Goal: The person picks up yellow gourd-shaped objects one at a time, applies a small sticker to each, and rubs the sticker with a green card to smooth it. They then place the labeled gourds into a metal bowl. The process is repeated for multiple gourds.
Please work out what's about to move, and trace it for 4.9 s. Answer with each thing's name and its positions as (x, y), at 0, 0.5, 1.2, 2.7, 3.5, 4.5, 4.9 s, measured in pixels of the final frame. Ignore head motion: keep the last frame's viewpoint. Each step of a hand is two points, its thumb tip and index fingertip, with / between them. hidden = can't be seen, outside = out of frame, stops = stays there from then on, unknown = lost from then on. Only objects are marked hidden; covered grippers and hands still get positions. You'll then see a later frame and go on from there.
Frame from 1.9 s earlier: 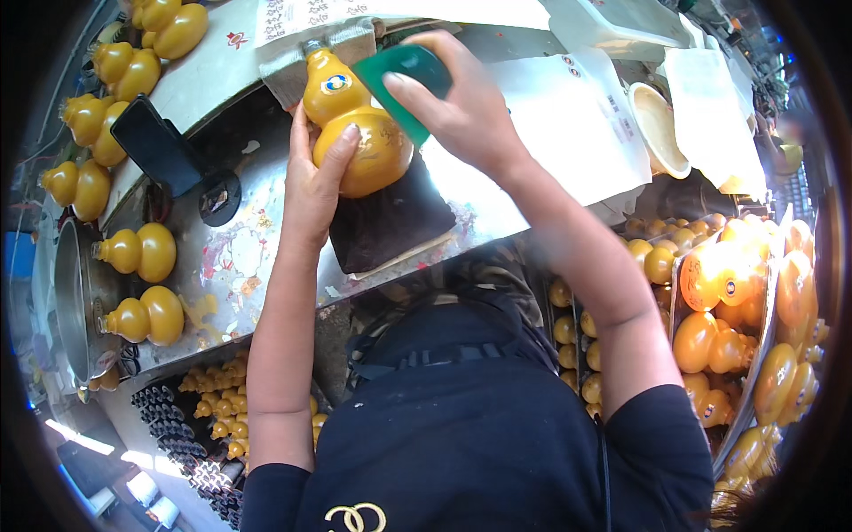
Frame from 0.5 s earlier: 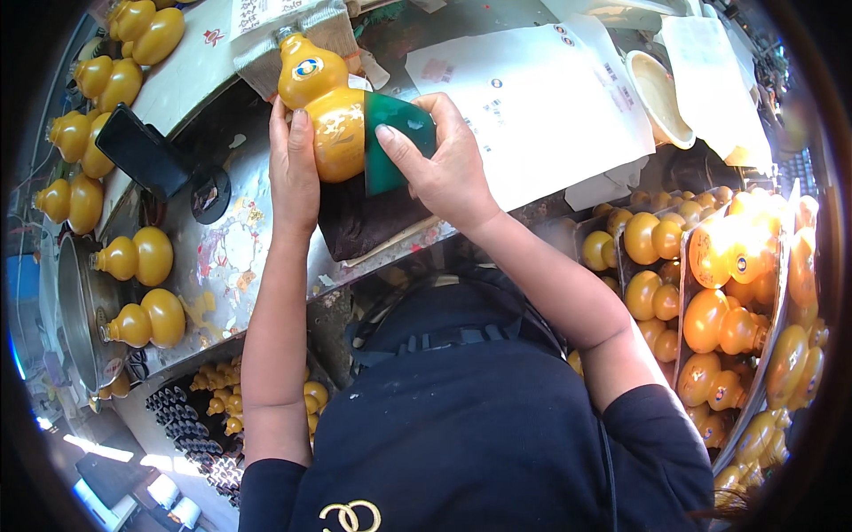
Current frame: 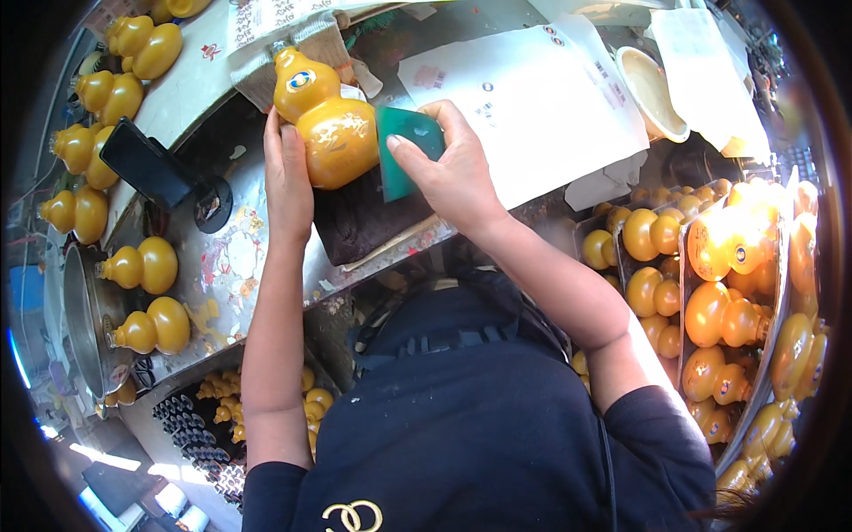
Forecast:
green plastic scraper card: (406, 149) (402, 108) (349, 75) (347, 194) (362, 88) (348, 176) (390, 131)
left hand: (284, 122)/(283, 102) (283, 138)/(285, 110) (285, 135)/(279, 108) (288, 133)/(301, 104) (294, 140)/(294, 115) (279, 128)/(309, 108) (324, 156)/(282, 108)
right hand: (392, 141)/(413, 125) (388, 100)/(402, 81) (335, 88)/(340, 50) (369, 208)/(333, 196) (352, 100)/(347, 68) (373, 189)/(358, 195) (395, 154)/(386, 130)

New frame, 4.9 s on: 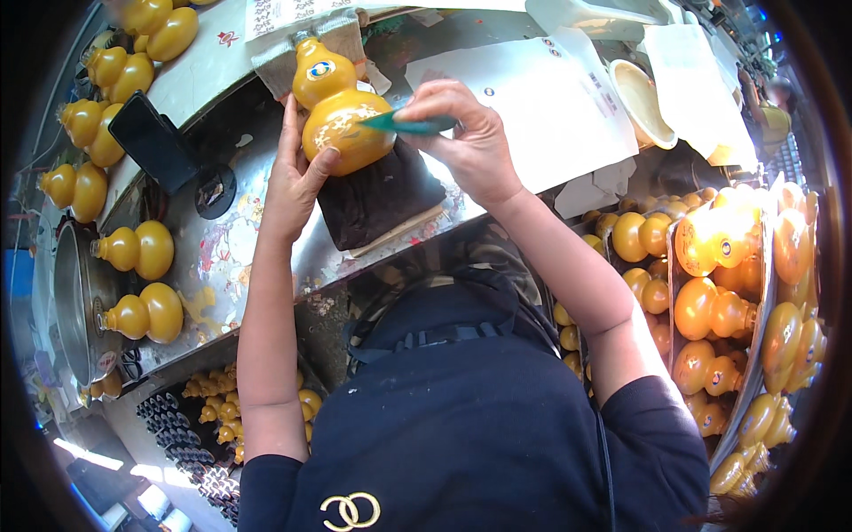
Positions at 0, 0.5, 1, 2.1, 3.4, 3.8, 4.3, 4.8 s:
yellow gourd bottle with blue logo and gold lettering: (338, 113) (338, 114) (344, 110) (413, 172) (310, 327) (289, 341) (264, 358) (264, 358)
green plastic scraper card: (406, 124) (415, 135) (333, 154) hidden hidden (350, 226) (354, 234) (405, 202)
left hand: (340, 145)/(297, 99) (344, 147)/(309, 108) (288, 124)/(311, 108) (417, 199)/(415, 142) (312, 331)/(299, 331) (323, 308)/(317, 306) (260, 367)/(253, 370) (105, 321)/(99, 325)
right hand: (408, 146)/(404, 122) (408, 129)/(424, 123) (366, 182)/(328, 171) (397, 209)/(399, 144) (361, 268)/(347, 254) (338, 234)/(320, 220) (335, 213)/(324, 202) (372, 204)/(364, 192)

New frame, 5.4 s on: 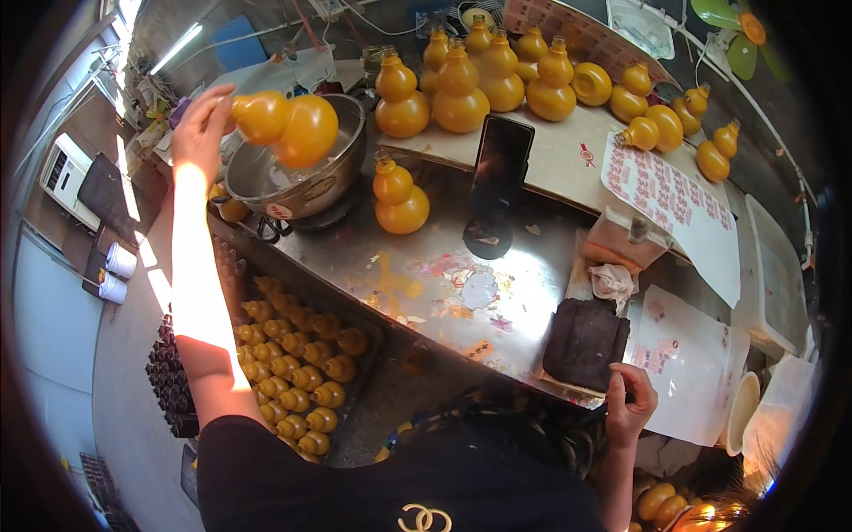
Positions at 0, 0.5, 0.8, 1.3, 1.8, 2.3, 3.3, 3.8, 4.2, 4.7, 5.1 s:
green plastic scraper card: hidden hidden hidden hidden hidden hidden (631, 413) (635, 433) (622, 472) (628, 470) (632, 469)
yellow gourd bottle: (289, 126) (304, 139) (300, 138) (281, 151) (253, 148) (483, 225) (600, 281) (602, 281) (593, 278) (595, 278) (600, 283)
small clear barcode sticker: hidden hidden hidden hidden hidden hidden (659, 356) (664, 380) (653, 422) (657, 413) (653, 420)
left hand: (224, 99)/(234, 94) (297, 143)/(304, 139) (293, 150)/(305, 146) (285, 135)/(282, 129) (232, 116)/(217, 116) (492, 133)/(487, 137) (599, 330)/(616, 281) (598, 328)/(614, 281) (588, 325)/(603, 275) (591, 326)/(604, 273) (593, 328)/(610, 279)
right hand: (613, 380)/(613, 371) (612, 389)/(612, 383) (601, 378)/(600, 372) (600, 384)/(599, 377) (607, 406)/(608, 399) (591, 365)/(616, 326) (655, 379)/(654, 361) (662, 406)/(667, 381) (649, 440)/(652, 421) (643, 440)/(659, 415) (646, 436)/(654, 424)

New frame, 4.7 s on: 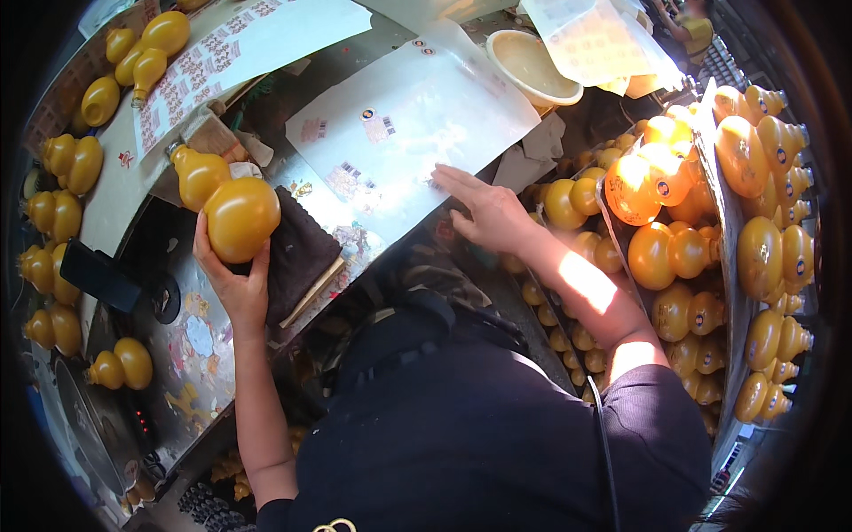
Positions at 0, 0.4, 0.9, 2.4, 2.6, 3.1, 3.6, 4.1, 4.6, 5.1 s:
green plastic scraper card: (485, 248) (485, 245) (485, 240) (331, 228) (333, 225) (329, 219) (326, 223) (327, 233) (333, 224) (324, 231)
small clear barcode sticker: (437, 181) (441, 189) (429, 185) (236, 221) (239, 218) (246, 227) stops
left hand: (263, 241)/(203, 214) (265, 240)/(207, 211) (269, 240)/(207, 206) (234, 238)/(207, 207) (227, 230)/(206, 205) (240, 236)/(209, 204) (234, 237)/(203, 203) (238, 236)/(208, 205) (226, 232)/(203, 205) (229, 222)/(206, 200)
right hand: (460, 211)/(441, 179) (458, 205)/(446, 191) (453, 196)/(438, 189) (240, 225)/(254, 196) (246, 223)/(256, 198) (248, 227)/(241, 188) (246, 221)/(247, 190) (252, 228)/(254, 195) (251, 216)/(251, 195) (240, 216)/(253, 195)

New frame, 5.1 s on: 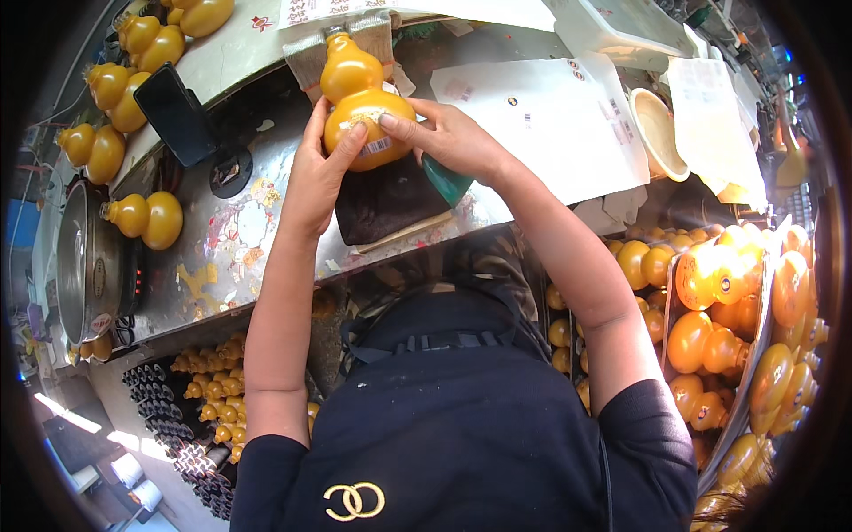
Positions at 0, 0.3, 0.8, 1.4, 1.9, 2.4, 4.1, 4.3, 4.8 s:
green plastic scraper card: (447, 181) (448, 185) (451, 189) (453, 187) (452, 193) (449, 198) (454, 158) (453, 159) (447, 172)
left hand: (363, 125)/(333, 98) (362, 140)/(332, 100) (375, 150)/(332, 96) (371, 117)/(342, 91) (378, 149)/(331, 92) (375, 164)/(330, 92) (348, 114)/(328, 90) (350, 109)/(329, 89) (342, 107)/(338, 93)
right hand: (382, 125)/(386, 116) (383, 137)/(389, 115) (382, 154)/(393, 111) (382, 142)/(390, 106) (385, 137)/(391, 109) (382, 166)/(407, 103) (370, 110)/(389, 122) (371, 109)/(389, 121) (378, 104)/(388, 118)

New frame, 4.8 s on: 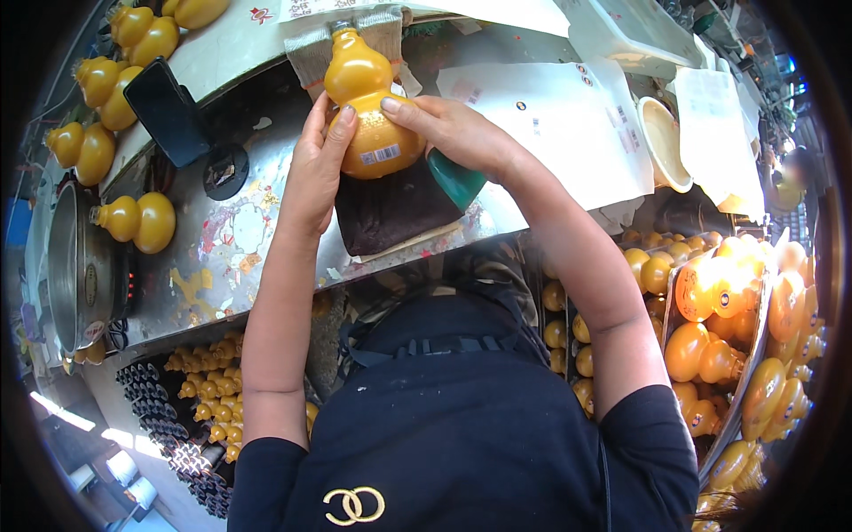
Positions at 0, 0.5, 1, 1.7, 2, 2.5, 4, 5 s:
green plastic scraper card: (455, 180) (454, 183) (450, 182) (461, 150) (459, 153) (430, 164) (454, 156) (396, 92)
left hand: (347, 109)/(341, 92) (361, 140)/(335, 100) (377, 157)/(335, 100) (390, 151)/(328, 85) (382, 156)/(330, 86) (350, 114)/(331, 81) (361, 105)/(348, 82) (334, 115)/(333, 90)
right hand: (386, 107)/(393, 120) (388, 115)/(394, 124) (388, 114)/(398, 114) (477, 134)/(478, 120) (449, 166)/(475, 132) (423, 173)/(452, 142) (380, 110)/(408, 106) (393, 92)/(391, 61)

